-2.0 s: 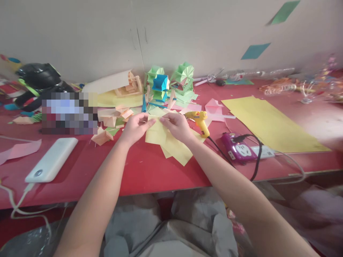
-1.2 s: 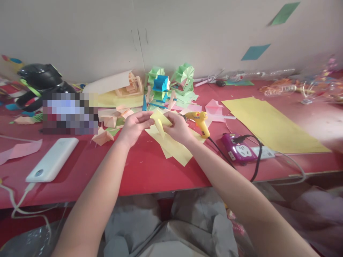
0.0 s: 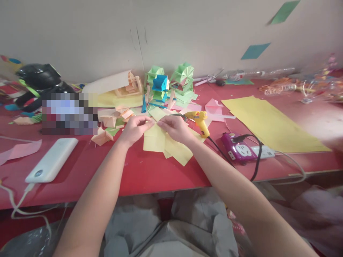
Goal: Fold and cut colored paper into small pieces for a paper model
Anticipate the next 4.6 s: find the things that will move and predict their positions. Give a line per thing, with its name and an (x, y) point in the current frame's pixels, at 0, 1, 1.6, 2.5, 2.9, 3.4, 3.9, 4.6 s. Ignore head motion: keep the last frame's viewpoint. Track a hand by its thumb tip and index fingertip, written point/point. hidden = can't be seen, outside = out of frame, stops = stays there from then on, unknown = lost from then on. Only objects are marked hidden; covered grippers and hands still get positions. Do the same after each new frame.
small yellow paper square: (155, 136) (151, 120) (158, 119) (158, 125) (155, 126) (156, 136) (156, 131) (157, 125)
left hand: (158, 122)/(155, 125) (149, 118)/(146, 114) (156, 122)/(154, 117) (160, 132)/(161, 126) (156, 128)/(157, 123) (156, 126)/(156, 129) (158, 122)/(155, 122) (159, 119)/(155, 122)
right hand: (156, 122)/(159, 129) (158, 128)/(150, 121) (158, 119)/(161, 120) (153, 124)/(162, 124) (153, 125)/(159, 126) (153, 125)/(160, 128) (159, 120)/(163, 125) (161, 113)/(166, 121)

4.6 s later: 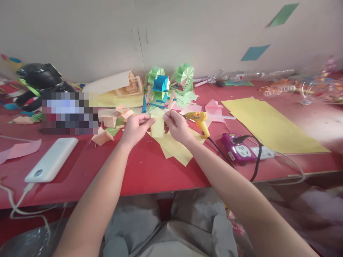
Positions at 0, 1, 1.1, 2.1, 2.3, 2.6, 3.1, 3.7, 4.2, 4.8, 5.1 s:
small yellow paper square: (158, 125) (156, 118) (157, 118) (156, 117) (153, 120) (151, 119) (155, 121) (153, 127) (155, 131) (158, 132) (155, 132)
left hand: (160, 119)/(155, 122) (159, 119)/(152, 118) (158, 119)/(152, 116) (160, 117)/(160, 120) (160, 122)/(153, 110) (151, 127)/(156, 112) (151, 127)/(159, 112) (154, 123)/(152, 114) (161, 129)/(157, 122) (160, 129)/(158, 120) (157, 124)/(154, 120)
right hand: (162, 114)/(166, 122) (161, 115)/(163, 121) (159, 117)/(162, 123) (160, 121)/(161, 118) (156, 125)/(159, 121) (155, 123)/(156, 122) (159, 121)/(161, 117) (159, 118)/(159, 123) (162, 117)/(166, 117) (165, 116)/(168, 115) (164, 117)/(167, 119)

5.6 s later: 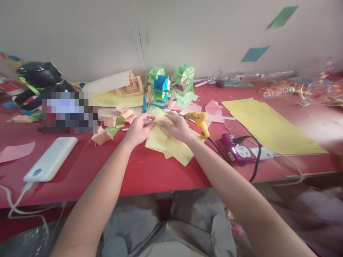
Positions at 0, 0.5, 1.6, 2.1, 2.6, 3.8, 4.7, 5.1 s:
small yellow paper square: (158, 133) (158, 132) (159, 126) (160, 121) (151, 119) (162, 114) stops
left hand: (161, 123)/(156, 120) (159, 119)/(159, 121) (151, 112)/(151, 114) (160, 130)/(163, 116) (152, 118)/(151, 115) (162, 124)/(158, 127) (164, 122)/(161, 123) (162, 122)/(162, 123)
right hand: (157, 122)/(161, 126) (156, 125)/(157, 123) (166, 122)/(158, 118) (168, 124)/(156, 127) (162, 123)/(155, 122) (162, 119)/(158, 118) (162, 119)/(158, 121) (162, 119)/(159, 121)

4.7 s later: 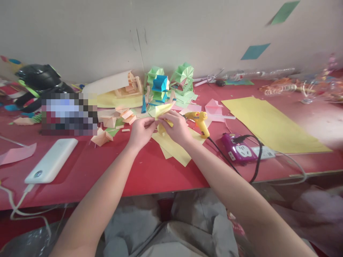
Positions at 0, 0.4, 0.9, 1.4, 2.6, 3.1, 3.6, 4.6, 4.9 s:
small yellow paper square: (162, 114) (162, 114) (158, 113) (156, 111) (156, 116) (158, 129) (159, 128) (156, 120) (156, 122)
left hand: (163, 122)/(161, 123) (162, 122)/(161, 123) (154, 117)/(154, 121) (151, 117)/(152, 121) (157, 121)/(152, 111) (159, 126)/(155, 122) (156, 130)/(155, 116) (153, 113)/(150, 116) (150, 112)/(149, 116)
right hand: (161, 119)/(158, 121) (162, 119)/(158, 121) (157, 121)/(151, 122) (156, 123)/(150, 121) (174, 121)/(163, 112) (170, 121)/(162, 110) (166, 109)/(169, 122) (155, 123)/(156, 125) (160, 118)/(161, 116)

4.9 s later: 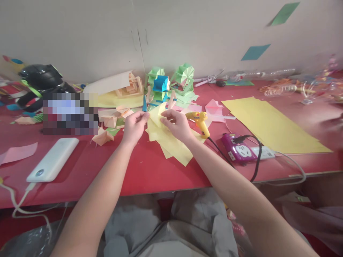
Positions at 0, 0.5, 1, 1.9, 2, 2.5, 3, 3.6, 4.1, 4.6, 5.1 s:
small yellow paper square: (157, 122) (161, 127) (162, 127) (158, 127) (158, 127) (160, 125) (155, 122) (150, 109) (156, 114) (160, 115) (160, 114)
left hand: (151, 112)/(150, 116) (157, 116)/(156, 117) (158, 117)/(159, 120) (158, 116)/(156, 115) (155, 114)/(154, 116) (162, 123)/(156, 113) (153, 127)/(153, 115) (144, 120)/(140, 108) (158, 127)/(160, 121) (162, 122)/(161, 122) (162, 120)/(159, 122)
right hand: (161, 118)/(161, 116) (164, 121)/(166, 124) (165, 123)/(167, 125) (158, 117)/(166, 127) (158, 117)/(165, 126) (157, 122)/(164, 128) (160, 123)/(157, 120) (153, 128)/(153, 128) (161, 122)/(160, 124) (161, 119)/(160, 122) (160, 121)/(155, 121)

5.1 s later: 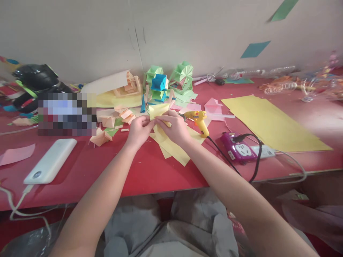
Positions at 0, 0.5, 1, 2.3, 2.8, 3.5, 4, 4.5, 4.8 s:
small yellow paper square: (159, 114) (161, 115) (160, 114) (155, 110) (151, 109) (152, 111) (149, 110) (149, 111) (150, 116)
left hand: (161, 120)/(157, 122) (161, 121)/(159, 119) (160, 120)/(160, 120) (152, 114)/(151, 118) (150, 111)/(147, 120) (148, 112)/(147, 115) (146, 111)/(142, 115) (144, 110)/(142, 113) (147, 113)/(147, 114)
right hand: (158, 120)/(154, 120) (161, 119)/(159, 121) (161, 119)/(158, 121) (155, 121)/(150, 120) (156, 115)/(157, 104) (156, 116)/(161, 123) (159, 115)/(160, 120) (162, 110)/(161, 117) (163, 111)/(163, 115)

